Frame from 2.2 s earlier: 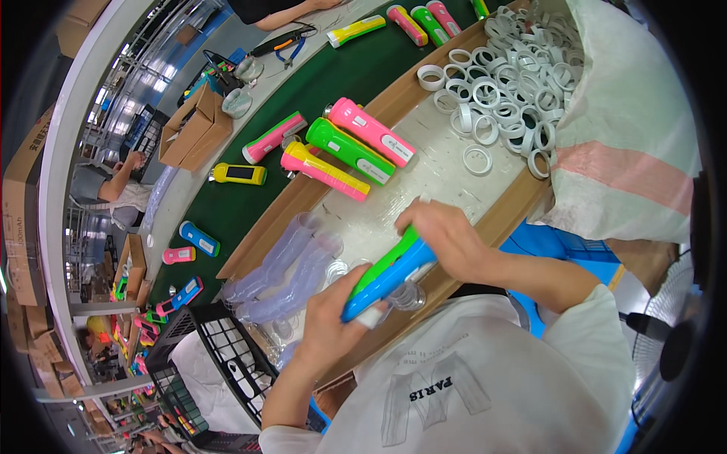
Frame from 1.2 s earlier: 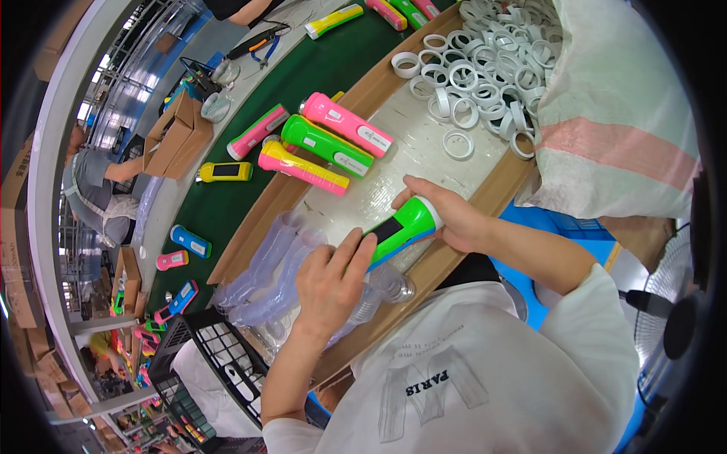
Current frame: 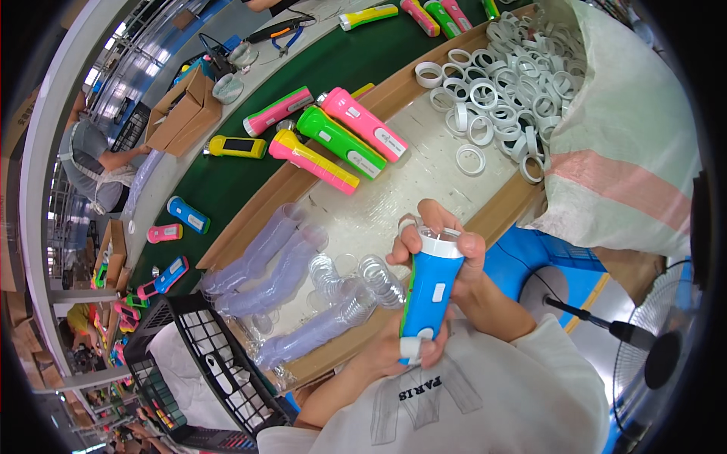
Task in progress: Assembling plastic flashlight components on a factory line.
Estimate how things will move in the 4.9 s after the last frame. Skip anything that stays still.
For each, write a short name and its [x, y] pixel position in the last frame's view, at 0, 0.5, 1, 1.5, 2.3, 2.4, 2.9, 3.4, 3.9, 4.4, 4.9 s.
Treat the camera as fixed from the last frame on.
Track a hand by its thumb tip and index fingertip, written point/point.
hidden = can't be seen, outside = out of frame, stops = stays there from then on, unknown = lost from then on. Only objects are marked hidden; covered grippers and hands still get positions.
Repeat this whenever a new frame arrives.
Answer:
blue and green flashlight: [429, 297] [410, 259] [388, 283] [397, 287] [403, 274] [404, 270] [409, 273] [363, 183] [395, 31] stops
white plastic ring: [441, 242] [419, 218] [395, 223] [399, 233] [409, 231] [410, 228] [420, 234] [374, 126] [396, 11] stops
white plastic ring: [470, 160] [470, 160] [470, 160] [470, 160] [470, 160] [470, 160] [470, 160] [470, 160] [471, 158] [392, 171] [379, 155]
left hand: [432, 349]/[447, 315] [419, 306]/[416, 275] [380, 305]/[415, 275] [409, 331]/[419, 291] [422, 312]/[412, 288] [421, 311]/[410, 285] [422, 309]/[411, 283] [353, 175]/[376, 184] [305, 184]/[305, 177] [287, 224]/[299, 206] [339, 103]/[341, 91]
right hand: [459, 241]/[432, 233] [436, 213]/[415, 202] [422, 206]/[385, 202] [395, 226]/[379, 215] [405, 230]/[402, 216] [403, 226]/[401, 209] [419, 230]/[417, 220] [445, 181]/[447, 164] [458, 181]/[465, 158] [403, 199]/[400, 180] [386, 189]/[380, 136]

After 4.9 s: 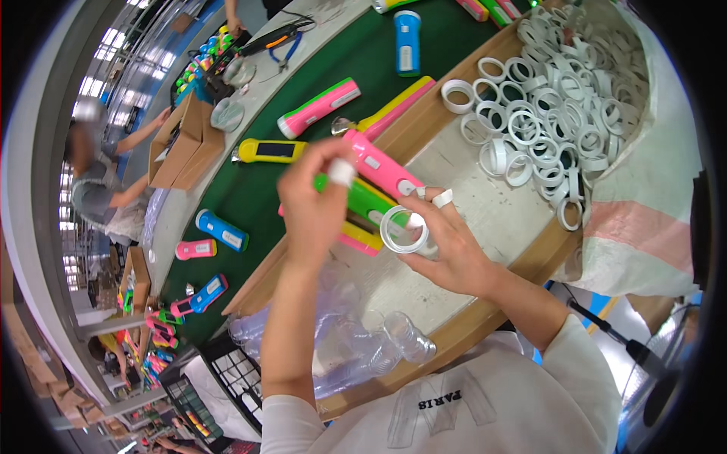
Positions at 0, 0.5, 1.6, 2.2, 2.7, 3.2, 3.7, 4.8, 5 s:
pink and yellow flashlight: [394, 109] [372, 108] [321, 332] [403, 434] [431, 383] [425, 301] [378, 422] [365, 377] [285, 296]
white plastic ring: [403, 229] [420, 218] [420, 307] [462, 413] [472, 329] [449, 238] [412, 333] [390, 274] [290, 190]
clear plastic lens: [403, 229] [412, 220] [418, 295] hidden hidden hidden [415, 326] hidden hidden
left hand: [352, 158]/[352, 143] [370, 117]/[346, 123] [351, 333]/[337, 260] [349, 419]/[379, 360] [376, 351]/[394, 340] [383, 327]/[392, 290] [407, 362]/[372, 352] [391, 346]/[406, 319] [309, 264]/[317, 243]
right hand: [411, 256]/[403, 200] [416, 247]/[413, 188] [419, 321]/[410, 263] [426, 398]/[426, 381] [451, 298]/[419, 297] [416, 205]/[408, 239] [421, 349]/[395, 298] [407, 267]/[392, 251] [451, 176]/[461, 153]

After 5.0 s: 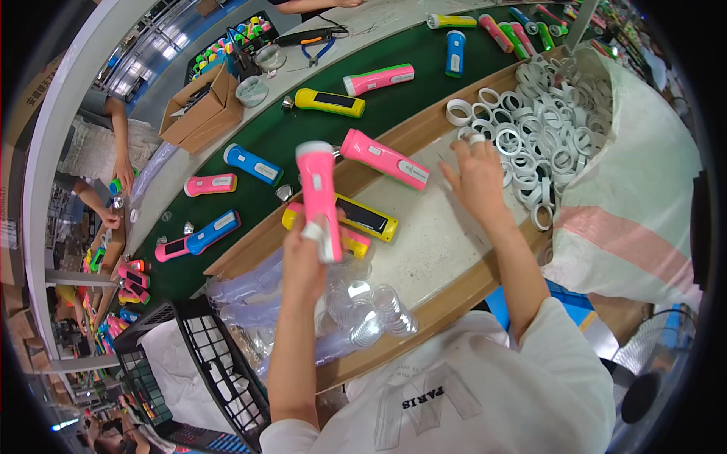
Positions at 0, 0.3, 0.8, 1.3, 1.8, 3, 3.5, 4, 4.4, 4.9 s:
pink and yellow flashlight: [319, 201] [320, 105] [440, 105] stops
pink and yellow flashlight: [335, 235] [335, 235] [333, 219] [342, 205] [364, 136] [365, 147] [344, 163] [343, 226] [326, 250] [351, 281]
green and yellow flashlight: [358, 217] [358, 217] [358, 217] [362, 183] [392, 156] [396, 151] stops
pink flashlight: [385, 159] [385, 159] [385, 159] [385, 159] [411, 127] [421, 142] stops
white plastic ring: [315, 150] [280, 141] [331, 135] hidden hidden hidden hidden hidden hidden hidden
white plastic ring: hidden hidden [483, 164] hidden hidden [392, 193] [409, 175] [383, 211] [385, 226] [397, 253]
clear plastic lens: hidden hidden hidden hidden hidden [392, 193] [409, 175] [383, 211] [385, 226] hidden
left hand: [318, 215]/[324, 204] [348, 264]/[346, 250] [336, 236]/[338, 190] [358, 233]/[355, 188] [379, 164]/[380, 120] [370, 180]/[362, 174] [353, 191]/[336, 166] [337, 265]/[321, 223] [311, 287]/[300, 251] [339, 314]/[335, 279]
right hand: [444, 169]/[455, 152] [466, 160]/[474, 151] [479, 182]/[482, 160] [373, 191]/[366, 172] [394, 145]/[407, 117] [393, 216]/[391, 164] [405, 199]/[411, 146] [386, 237]/[378, 188] [389, 249]/[384, 214] [399, 287]/[376, 227]

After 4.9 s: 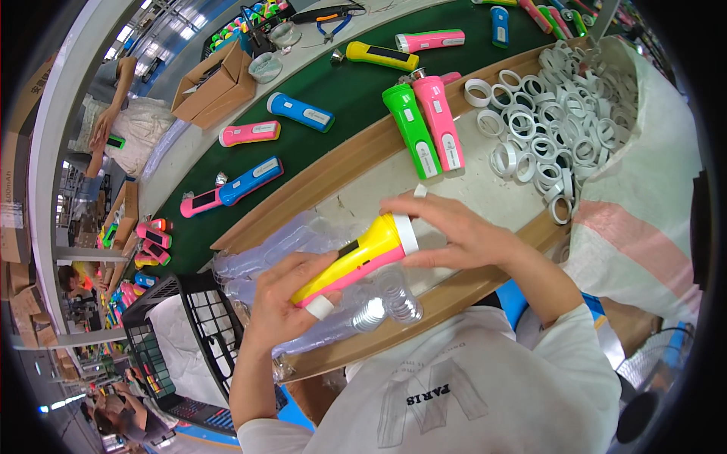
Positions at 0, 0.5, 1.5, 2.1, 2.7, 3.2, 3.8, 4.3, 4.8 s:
pink and yellow flashlight: [353, 260] [383, 247] [409, 250] [391, 385] [392, 292] [411, 240] [407, 252] [409, 268] [426, 291]
white plastic ring: [406, 233] [424, 223] [444, 223] [445, 243] [446, 269] [442, 243] [438, 219] [417, 224] [431, 234]
clear plastic lens: hidden hidden hidden hidden hidden hidden hidden [420, 219] [434, 229]
left hand: [341, 295]/[339, 257] [368, 286]/[372, 259] [390, 290]/[394, 255] [376, 392]/[397, 354] [382, 303]/[380, 271] [392, 282]/[394, 248] [404, 281]/[389, 251] [401, 295]/[402, 265] [438, 313]/[434, 293]
right hand: [406, 270]/[384, 204] [412, 209]/[391, 213] [429, 214]/[415, 227] [448, 418]/[440, 407] [426, 243]/[400, 234] [425, 196]/[410, 216] [426, 189]/[406, 209] [429, 213]/[409, 207] [433, 229]/[425, 225]

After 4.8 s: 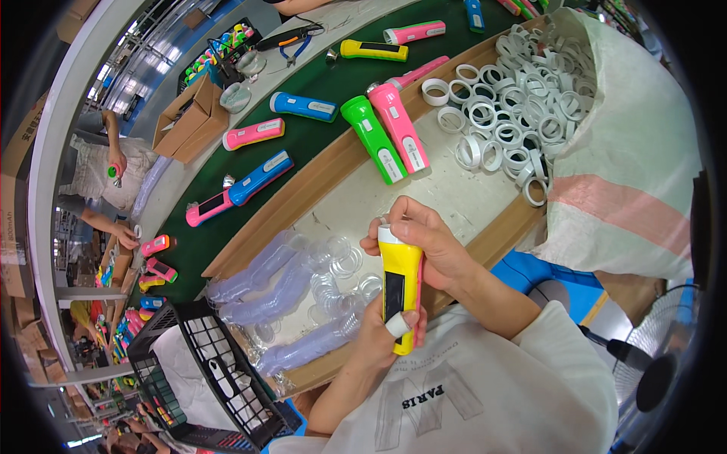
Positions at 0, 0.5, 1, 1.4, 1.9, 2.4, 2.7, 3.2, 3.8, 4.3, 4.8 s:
pink and yellow flashlight: [401, 288] [406, 277] [306, 144] [341, 104] stops
green and yellow flashlight: [374, 140] [374, 140] [374, 140] [374, 140] [374, 140] [370, 131] [336, 168] [352, 233] [362, 240] [360, 260] [382, 253]
white plastic ring: [399, 234] [412, 237] [289, 114] [312, 102] stops
white plastic ring: hidden hidden [469, 151] [439, 156] [395, 184] [417, 146] [416, 150] [398, 178] [396, 199] [395, 211] [407, 230]
clear plastic lens: [399, 228] [414, 236] hidden hidden hidden hidden hidden hidden hidden hidden hidden
clear plastic lens: hidden hidden hidden [341, 249] [394, 182] [417, 146] [416, 150] [398, 178] hidden hidden hidden
left hand: [418, 309]/[414, 291] [423, 315]/[414, 297] [317, 184]/[307, 167] [341, 257]/[341, 233] [406, 196]/[389, 169] [387, 161]/[379, 123] [350, 209]/[317, 148] [356, 275]/[338, 212] [346, 293]/[365, 244] [343, 314]/[355, 262] [357, 303]/[381, 261]
right hand: [395, 228]/[390, 225] [403, 237]/[414, 234] [458, 166]/[467, 148] [436, 177]/[440, 159] [408, 158]/[386, 172] [438, 130]/[417, 144] [435, 132]/[407, 145] [410, 156]/[379, 170] [395, 184]/[380, 188] [379, 206]/[372, 215] [394, 218]/[376, 218]

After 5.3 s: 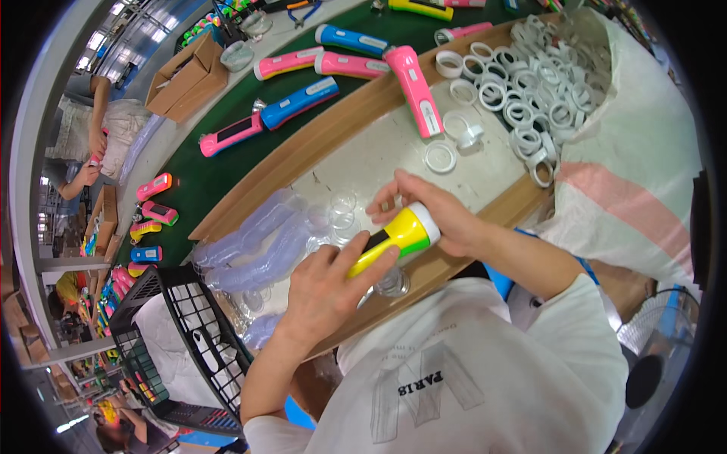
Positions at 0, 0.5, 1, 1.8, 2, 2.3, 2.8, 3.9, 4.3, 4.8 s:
green and yellow flashlight: [392, 241] [389, 279] [400, 291] [383, 218] [397, 249] [389, 223] [402, 306] [398, 220] [396, 237] [413, 247]
white plastic ring: [425, 221] [440, 255] [459, 288] [409, 200] [431, 231] [412, 195] hidden [426, 208] [414, 196] [433, 210]
clear plastic lens: hidden hidden hidden hidden hidden hidden hidden hidden [416, 191] [437, 207]
left hand: [358, 284]/[385, 247] [384, 300]/[382, 248] [382, 315]/[397, 264] [352, 259]/[369, 215] [369, 283]/[381, 230] [376, 260]/[376, 215] [388, 320]/[405, 276] [367, 249]/[388, 213] [409, 280]/[392, 237] [417, 279]/[398, 247]
right hand: [398, 182]/[377, 206] [422, 244]/[398, 220] [432, 307]/[403, 273] [388, 170]/[371, 192] [411, 194]/[392, 207] [408, 174]/[387, 178] [436, 309]/[416, 293] [401, 166]/[384, 193] [429, 200]/[404, 182] [425, 224]/[434, 206]

